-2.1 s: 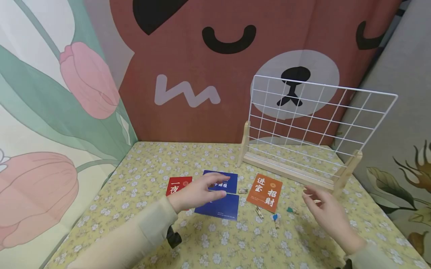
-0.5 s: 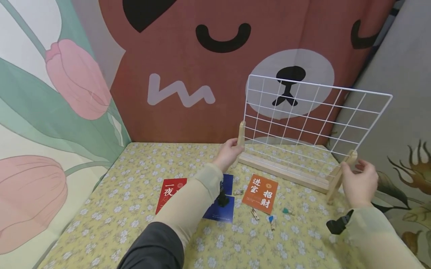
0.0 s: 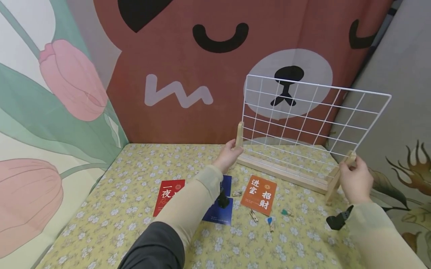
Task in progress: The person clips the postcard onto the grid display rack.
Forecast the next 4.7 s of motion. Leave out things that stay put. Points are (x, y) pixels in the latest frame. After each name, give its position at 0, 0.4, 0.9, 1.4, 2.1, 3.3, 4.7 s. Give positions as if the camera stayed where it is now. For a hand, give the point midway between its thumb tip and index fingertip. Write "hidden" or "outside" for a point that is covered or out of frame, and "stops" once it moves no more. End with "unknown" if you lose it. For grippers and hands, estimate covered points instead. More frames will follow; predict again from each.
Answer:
white wire grid rack with wooden base: (300, 132) (300, 132) (298, 133) (295, 132) (278, 126) (251, 123) (237, 124)
right hand: (351, 158) (350, 159) (350, 158) (348, 155) (326, 144) (298, 135) (285, 133)

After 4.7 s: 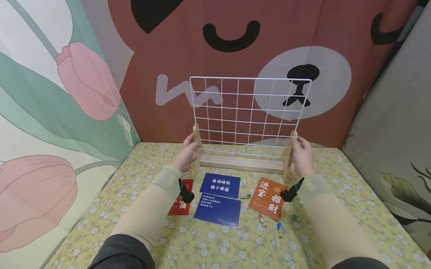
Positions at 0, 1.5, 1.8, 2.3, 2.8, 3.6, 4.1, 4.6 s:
white wire grid rack with wooden base: (247, 124) (241, 128) stops
left hand: (199, 139) (189, 147) (189, 148) (190, 156) (203, 182) (244, 200) (264, 214) (265, 206)
right hand: (298, 135) (294, 140) (293, 141) (293, 148) (289, 165) (283, 186) (281, 198) (279, 204)

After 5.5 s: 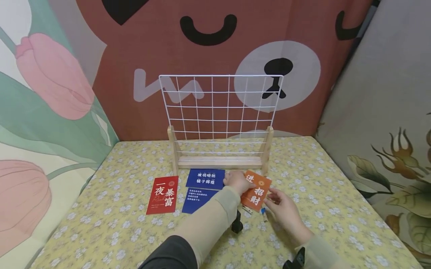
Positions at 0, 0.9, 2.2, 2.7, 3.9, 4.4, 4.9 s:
orange postcard: (255, 191) (255, 183) (227, 172) (220, 174) (214, 175) (204, 165) (196, 149)
clothespin with blue heart: (263, 213) (263, 213) hidden hidden hidden (236, 166) (225, 144)
left hand: (252, 183) (253, 169) (220, 156) (214, 157) (207, 157) (195, 150) (186, 134)
right hand: (269, 193) (268, 193) (249, 205) (262, 209) (255, 190) (238, 167) (225, 142)

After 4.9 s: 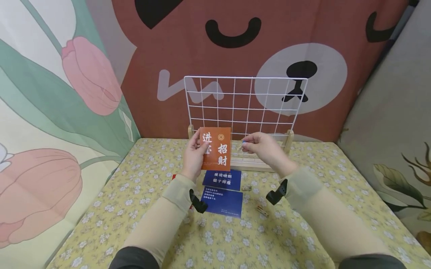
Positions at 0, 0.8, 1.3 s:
orange postcard: (215, 149) (209, 135) (209, 129)
clothespin with blue heart: (244, 145) (234, 130) (233, 119)
left hand: (205, 134) (199, 121) (199, 114)
right hand: (244, 143) (238, 125) (237, 114)

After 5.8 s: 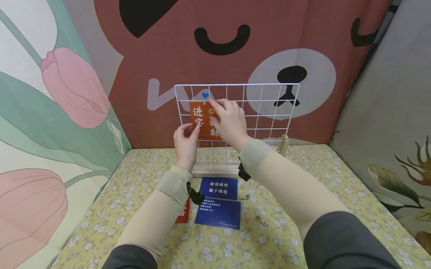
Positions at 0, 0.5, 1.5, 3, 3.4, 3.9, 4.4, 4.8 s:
left hand: (197, 126) (206, 141) (199, 173) (168, 198) (167, 199) (168, 198) stops
right hand: (212, 108) (221, 128) (229, 173) (194, 198) (194, 203) (194, 204) (194, 203) (195, 200)

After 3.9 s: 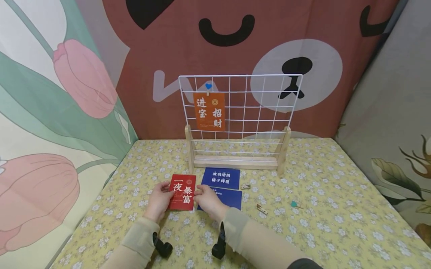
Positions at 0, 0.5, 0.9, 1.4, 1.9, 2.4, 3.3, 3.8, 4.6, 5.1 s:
red postcard: (182, 192) (183, 190) (184, 188) (186, 188) (198, 190) (211, 193) (215, 194) (215, 194) (222, 187) (232, 178)
clothespin with red heart: (262, 210) (262, 210) (262, 210) (262, 210) (262, 210) (262, 210) (258, 206) (259, 205) (262, 191) (265, 180)
left hand: (172, 186) (173, 185) (174, 184) (175, 183) (187, 185) (198, 188) (201, 190) (200, 189) (206, 183) (217, 181)
right hand: (196, 192) (196, 192) (198, 189) (211, 186) (232, 185) (254, 194) (256, 211) (257, 209) (259, 193) (263, 181)

